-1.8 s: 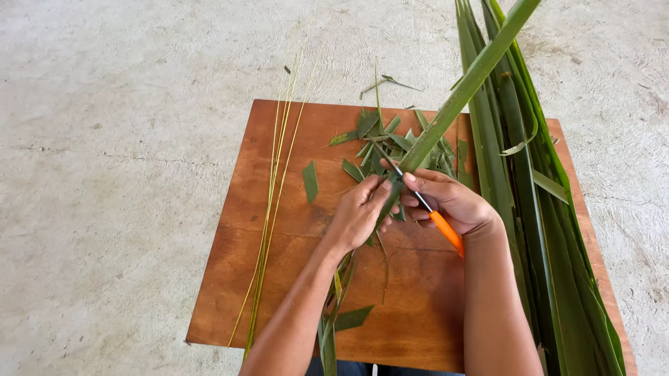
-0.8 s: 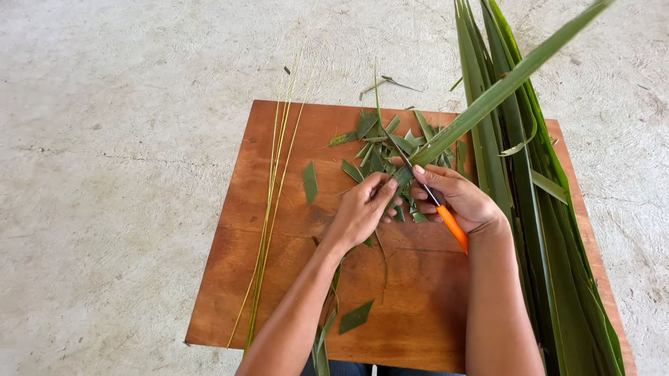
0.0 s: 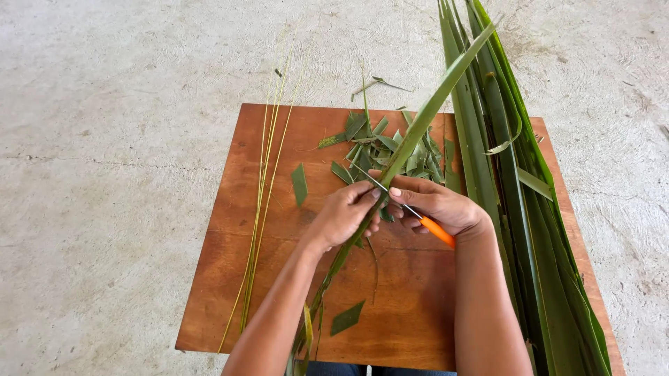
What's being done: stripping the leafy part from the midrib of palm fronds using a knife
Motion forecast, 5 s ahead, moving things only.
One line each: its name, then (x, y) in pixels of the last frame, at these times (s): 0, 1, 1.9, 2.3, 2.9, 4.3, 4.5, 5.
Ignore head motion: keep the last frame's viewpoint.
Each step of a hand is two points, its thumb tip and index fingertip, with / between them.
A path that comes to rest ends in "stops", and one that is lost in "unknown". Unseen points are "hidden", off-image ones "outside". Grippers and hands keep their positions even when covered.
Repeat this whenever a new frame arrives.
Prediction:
orange-handled knife: (416, 214) (446, 189) (421, 211) (418, 209) (420, 210) (420, 201) (415, 202) (416, 197)
green palm leaflet with midrib: (384, 183) (398, 178) (393, 176) (389, 183) (390, 189) stops
left hand: (378, 194)/(384, 204) (374, 194)/(383, 197) (387, 182)/(395, 193) (380, 186)/(387, 195) (382, 188)/(390, 200) stops
right hand: (392, 192)/(373, 176) (440, 156)/(421, 152) (401, 185)/(382, 173) (396, 190)/(382, 184) (412, 201)/(386, 179) (404, 187)/(395, 181) (403, 196)/(390, 179) (404, 190)/(402, 163)

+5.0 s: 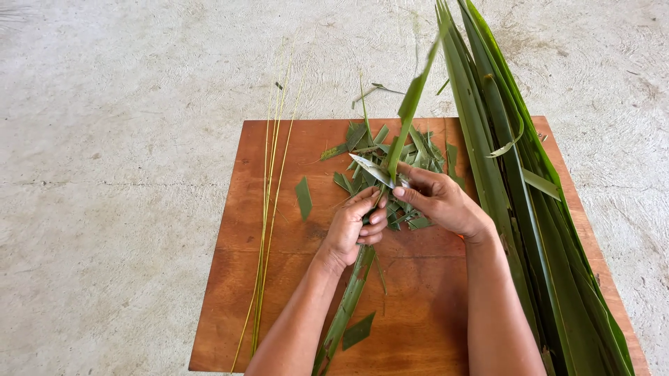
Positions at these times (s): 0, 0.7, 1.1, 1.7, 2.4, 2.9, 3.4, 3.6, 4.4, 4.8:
orange-handled knife: (410, 198) (422, 186) (430, 180) (441, 160) (456, 151) (478, 139) (402, 218) (397, 214) (409, 192) (422, 172)
green palm leaflet with midrib: (382, 192) (388, 196) (392, 199) (388, 203) (357, 220) (348, 204) (358, 209) (360, 211) (373, 204) (378, 204)
left hand: (374, 192)/(380, 206) (380, 198)/(384, 214) (382, 206)/(385, 219) (378, 209)/(381, 222) (351, 221)/(348, 232) (347, 198)/(356, 202) (366, 199)/(375, 205) (365, 200)/(374, 206) (376, 204)/(384, 197) (375, 207)/(383, 201)
right hand: (397, 192)/(395, 165) (407, 179)/(411, 153) (417, 171)/(420, 144) (432, 134)/(431, 115) (444, 106)/(446, 96) (451, 114)/(476, 89) (371, 211)/(372, 177) (364, 209)/(366, 178) (393, 186)/(395, 165) (406, 155)/(412, 143)

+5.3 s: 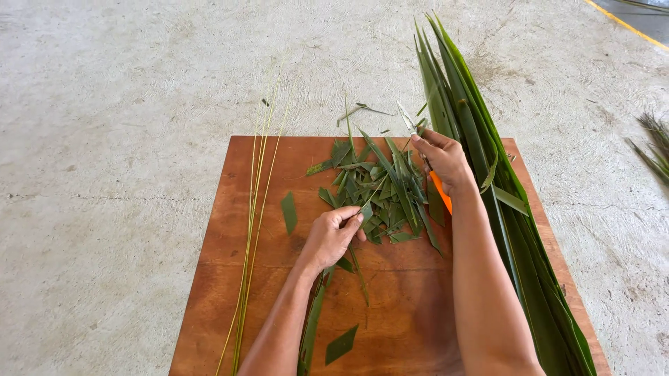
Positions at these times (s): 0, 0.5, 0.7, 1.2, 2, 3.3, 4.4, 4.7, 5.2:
orange-handled knife: (428, 163) (470, 151) (457, 162) (401, 205) (386, 216) (395, 202) (424, 196) (400, 214) (386, 212)
green palm leaflet with midrib: (364, 212) (340, 211) (336, 204) (358, 213) (352, 212) (356, 207) (386, 211) (367, 208) (359, 212)
left hand: (360, 217)/(368, 212) (335, 210)/(345, 211) (335, 200)/(347, 207) (358, 198)/(371, 218) (351, 198)/(357, 201) (362, 214)/(353, 215) (382, 216)/(389, 218) (367, 205)/(374, 215) (358, 203)/(360, 213)
right hand: (414, 138)/(414, 132) (466, 118)/(471, 115) (445, 128)/(450, 123) (384, 170)/(368, 163) (373, 195)/(366, 170) (382, 192)/(380, 165) (418, 161)/(402, 150) (386, 200)/(393, 168) (370, 206)/(361, 175)

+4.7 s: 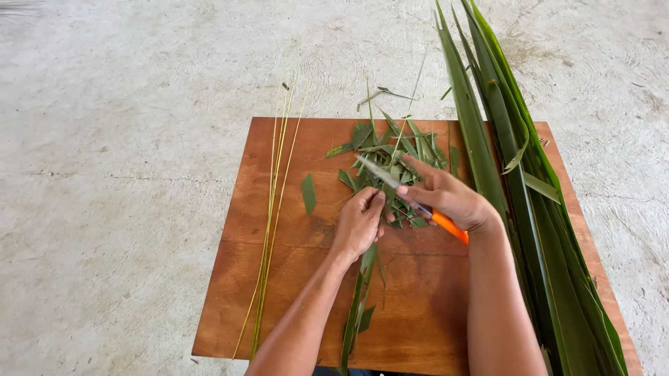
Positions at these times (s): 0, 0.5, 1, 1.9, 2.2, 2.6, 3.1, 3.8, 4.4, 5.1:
orange-handled knife: (417, 204) (402, 201) (406, 196) (425, 204) (408, 207) (421, 196) (397, 208) (393, 199) (401, 187) (410, 214)
green palm leaflet with midrib: (383, 197) (375, 201) (384, 199) (386, 199) (380, 199) (390, 201) (368, 197) (371, 192) (381, 192) (374, 194)
left hand: (383, 194)/(390, 204) (374, 191)/(376, 202) (383, 195)/(386, 201) (380, 192)/(385, 207) (379, 191)/(391, 204) (383, 204)/(388, 208) (367, 194)/(371, 198) (369, 190)/(377, 195) (377, 192)/(381, 201) (377, 198)/(382, 198)
right hand: (403, 189)/(410, 156) (386, 194)/(378, 163) (390, 196)/(386, 163) (410, 192)/(406, 162) (389, 196)/(377, 186) (402, 181)/(397, 176) (379, 201)/(379, 169) (377, 196)/(382, 168) (387, 182)/(401, 148) (381, 204)/(402, 152)

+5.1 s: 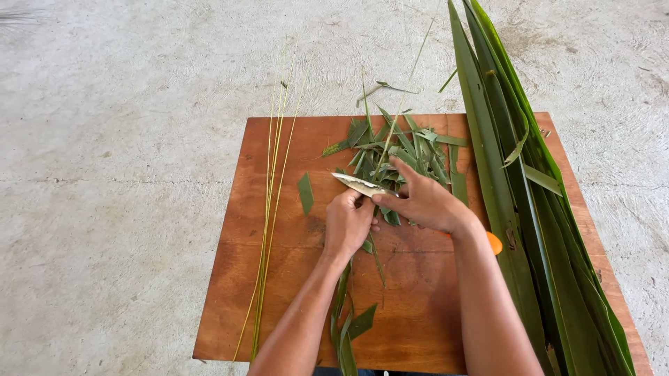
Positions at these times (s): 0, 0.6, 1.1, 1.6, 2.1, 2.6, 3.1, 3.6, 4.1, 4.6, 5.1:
orange-handled knife: (408, 208) (411, 197) (422, 173) (459, 163) (425, 191) (454, 171) (399, 195) (395, 192) (426, 174) (406, 201) (417, 191)
green palm leaflet with midrib: (371, 189) (375, 189) (384, 186) (374, 187) (385, 191) (409, 181) (373, 183) (370, 183) (386, 187) (375, 187) (375, 186)
left hand: (374, 193)/(379, 194) (374, 194)/(374, 189) (379, 198)/(378, 189) (369, 198)/(368, 197) (385, 196)/(387, 196) (385, 195)/(398, 201) (367, 185)/(374, 196) (367, 188)/(374, 192) (380, 194)/(390, 204) (373, 197)/(374, 195) (367, 200)/(368, 190)
right hand: (377, 199)/(398, 146) (379, 190)/(389, 166) (406, 165)/(414, 149) (447, 148)/(456, 137) (412, 155)/(406, 148) (457, 129)/(434, 124) (380, 178)/(374, 165) (379, 177)/(374, 155) (417, 156)/(419, 136) (374, 192)/(377, 169) (387, 182)/(394, 172)

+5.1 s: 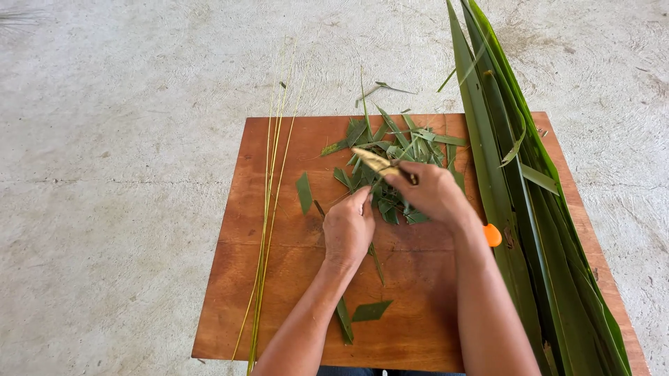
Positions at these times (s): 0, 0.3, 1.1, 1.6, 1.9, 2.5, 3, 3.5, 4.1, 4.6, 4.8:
orange-handled knife: (418, 190) (444, 170) (443, 177) (400, 198) (396, 192) (405, 176) (432, 181) (435, 183) (399, 206) (386, 200) (385, 192)
green palm leaflet with midrib: (375, 185) (378, 183) (409, 173) (374, 171) (373, 177) (374, 176) (378, 175) (408, 163) (388, 156) stops
left hand: (368, 198)/(369, 188) (369, 199)/(369, 189) (386, 199)/(393, 201) (367, 185)/(377, 193) (367, 186)/(377, 193) (368, 192)/(377, 202) (373, 188)/(381, 202) (379, 198)/(393, 199) (373, 190)/(376, 189) (367, 197)/(367, 191) (367, 195)/(367, 187)
right hand: (387, 181)/(394, 171) (430, 158)/(441, 151) (438, 142)/(425, 137) (381, 171)/(370, 164) (380, 174)/(372, 156) (385, 169)/(391, 150) (419, 153)/(448, 119) (427, 147)/(414, 139) (378, 184)/(368, 187) (366, 180)/(372, 196) (365, 181)/(372, 177)

